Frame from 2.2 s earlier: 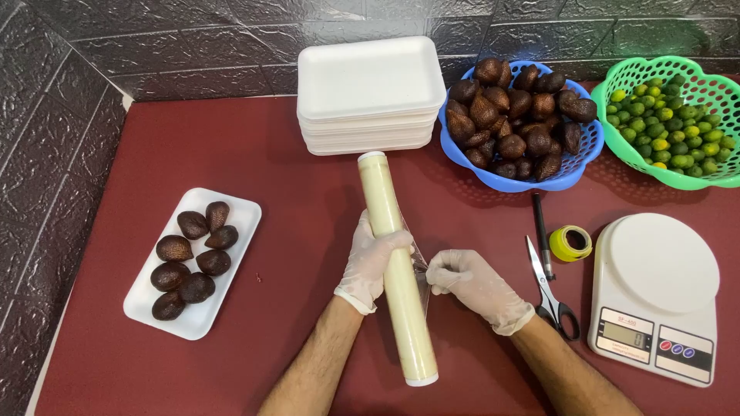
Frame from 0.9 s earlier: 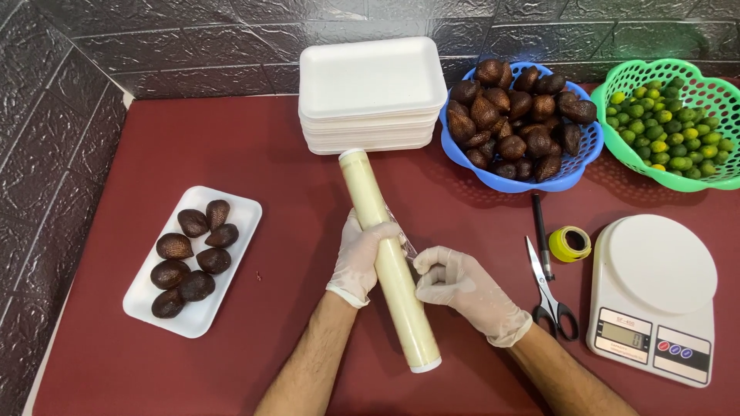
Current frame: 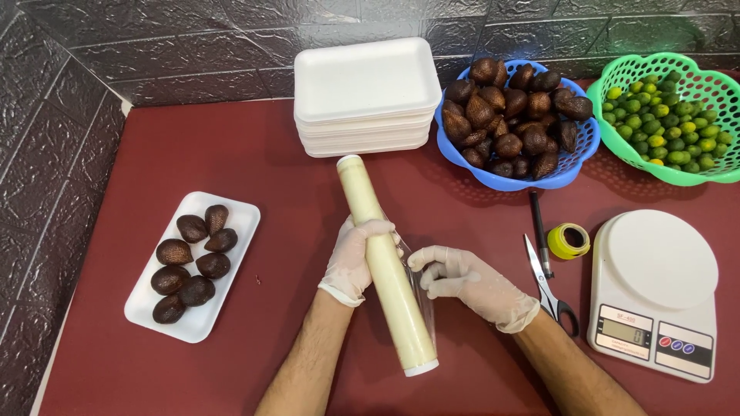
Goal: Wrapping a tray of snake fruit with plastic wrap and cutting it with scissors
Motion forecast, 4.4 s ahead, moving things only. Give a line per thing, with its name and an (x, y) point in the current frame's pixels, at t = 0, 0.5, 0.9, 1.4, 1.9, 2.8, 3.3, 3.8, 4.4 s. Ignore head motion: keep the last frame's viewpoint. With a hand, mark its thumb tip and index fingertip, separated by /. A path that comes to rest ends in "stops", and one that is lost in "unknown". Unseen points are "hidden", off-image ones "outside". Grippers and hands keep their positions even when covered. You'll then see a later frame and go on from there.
roll of plastic wrap: (386, 263) (379, 260) (378, 259) (378, 260) (389, 269) (418, 286) (412, 285) (414, 287) (425, 296)
left hand: (396, 229)/(379, 213) (389, 224)/(372, 210) (388, 224)/(369, 209) (388, 224)/(371, 209) (408, 237)/(393, 217) (445, 248)/(429, 232) (438, 249)/(426, 232) (438, 252)/(430, 230) (456, 267)/(446, 240)
right hand: (430, 291)/(409, 271) (420, 308)/(391, 262) (429, 306)/(398, 264) (435, 302)/(397, 263) (437, 251)/(421, 244) (433, 239)/(428, 248) (446, 240)/(441, 249) (447, 236)/(442, 248) (451, 215)/(445, 222)

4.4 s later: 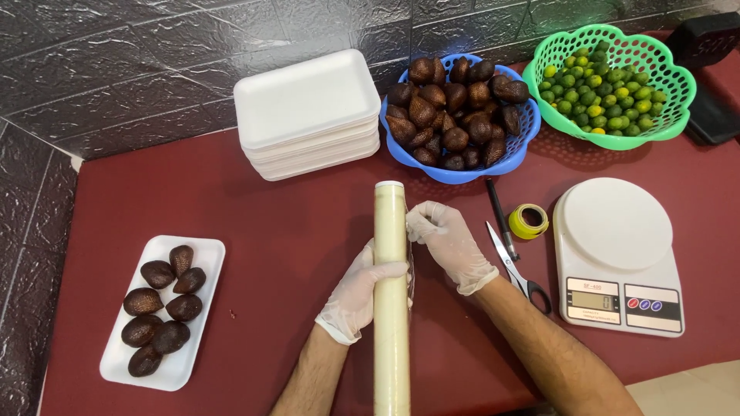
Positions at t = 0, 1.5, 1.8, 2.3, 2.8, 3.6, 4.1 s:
roll of plastic wrap: (391, 302) (370, 294) (367, 294) (356, 292) (352, 289) (336, 291) (322, 284)
left hand: (414, 268)/(404, 243) (378, 250)/(384, 236) (368, 253)/(373, 240) (370, 242)/(366, 233) (365, 241)/(358, 232) (332, 238)/(347, 237) (315, 228)/(334, 230)
right hand: (407, 217)/(403, 224) (407, 223)/(404, 233) (407, 224)/(405, 233) (389, 238)/(377, 266) (372, 273)/(378, 289) (374, 272)/(375, 286) (370, 339)/(350, 343)

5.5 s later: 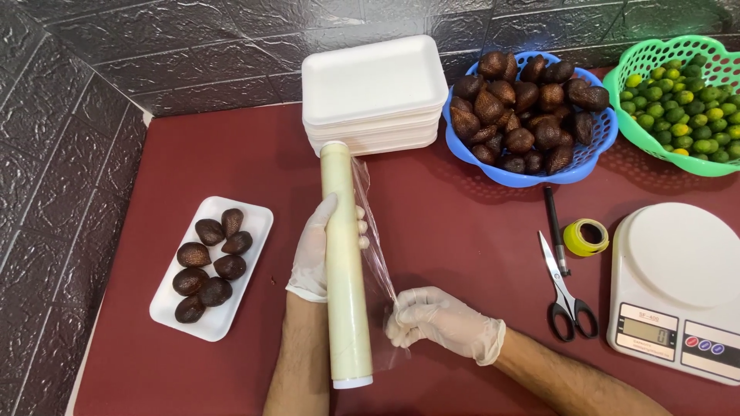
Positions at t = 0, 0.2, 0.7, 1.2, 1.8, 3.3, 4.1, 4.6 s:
roll of plastic wrap: (343, 261) (336, 264) (345, 274) (393, 287) (395, 287) (359, 275) (343, 271) (344, 274)
left hand: (337, 194)/(352, 202) (330, 195)/(355, 193) (351, 205)/(375, 201) (414, 230)/(433, 243) (429, 244)/(428, 227) (374, 225)/(378, 216) (350, 213)/(357, 207) (352, 206)/(370, 201)
right hand: (401, 319)/(405, 326) (399, 319)/(402, 325) (397, 292)/(384, 293) (458, 206)/(437, 209) (466, 209)/(463, 217) (401, 270)/(384, 268) (411, 263)/(406, 272) (407, 266)/(400, 275)

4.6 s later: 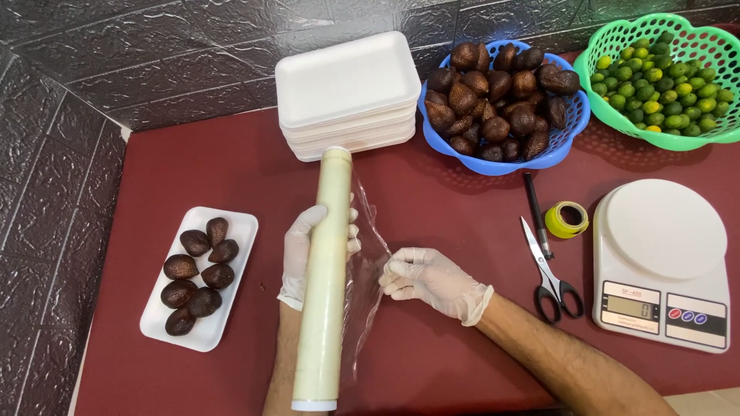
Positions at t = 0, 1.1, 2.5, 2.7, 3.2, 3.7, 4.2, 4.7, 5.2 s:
roll of plastic wrap: (326, 275) (346, 250) (338, 270) (354, 277) (384, 286) (397, 284) (399, 275) (404, 272) (405, 274)
left hand: (329, 207)/(348, 201) (347, 184)/(373, 175) (353, 205)/(370, 204) (375, 202)/(391, 209) (393, 210)/(420, 217) (405, 225)/(402, 218) (405, 221)/(393, 217) (408, 220)/(400, 221) (416, 221)/(386, 211)
right hand: (390, 262)/(385, 272) (389, 317)/(371, 319) (413, 218)/(362, 247) (417, 210)/(380, 236) (443, 209)/(432, 212) (444, 200)/(441, 202) (445, 206)/(460, 192) (459, 340)/(459, 274) (458, 290)/(460, 252)

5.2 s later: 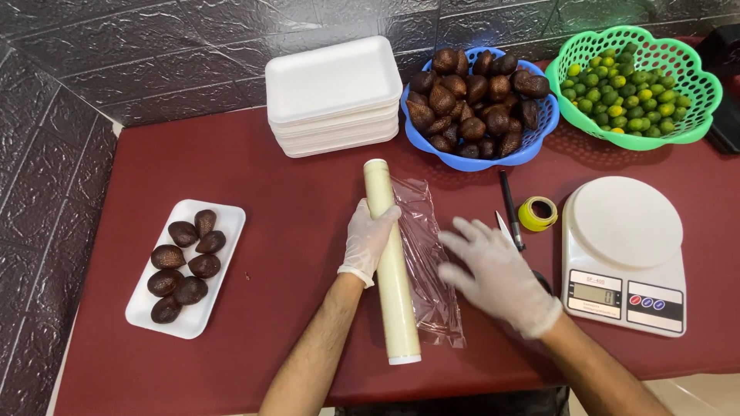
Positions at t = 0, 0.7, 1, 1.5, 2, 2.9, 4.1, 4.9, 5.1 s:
roll of plastic wrap: (390, 260) (391, 261) (392, 261) (392, 261) (389, 262) (388, 263) (367, 267) (351, 271) (347, 271)
left hand: (401, 209)/(373, 202) (404, 211)/(374, 201) (404, 210)/(378, 200) (406, 211)/(378, 200) (400, 212)/(378, 205) (399, 216)/(366, 202) (381, 260)/(367, 216) (364, 272)/(358, 234) (349, 273)/(363, 243)
right hand: (438, 272)/(440, 237) (452, 207)/(435, 180) (434, 212)/(430, 190) (442, 218)/(434, 196) (440, 220)/(438, 193) (407, 232)/(399, 194) (389, 236)/(396, 202) stops

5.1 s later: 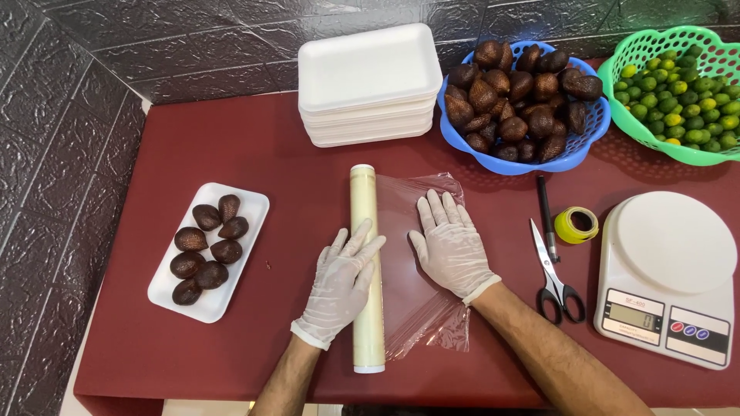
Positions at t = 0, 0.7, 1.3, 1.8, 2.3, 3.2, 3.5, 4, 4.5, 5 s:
roll of plastic wrap: (367, 267) (358, 268) (350, 268) (342, 267) (336, 268) (324, 269) (321, 268) (315, 269) (309, 269) (304, 269)
left hand: (368, 269)/(385, 240) (369, 276)/(372, 245) (362, 281)/(362, 252) (341, 278)/(355, 256) (341, 279)/(345, 255) (326, 283)/(336, 257) (319, 289)/(335, 262) (320, 285)/(328, 262) (321, 291)/(314, 262) (302, 287)/(310, 259)

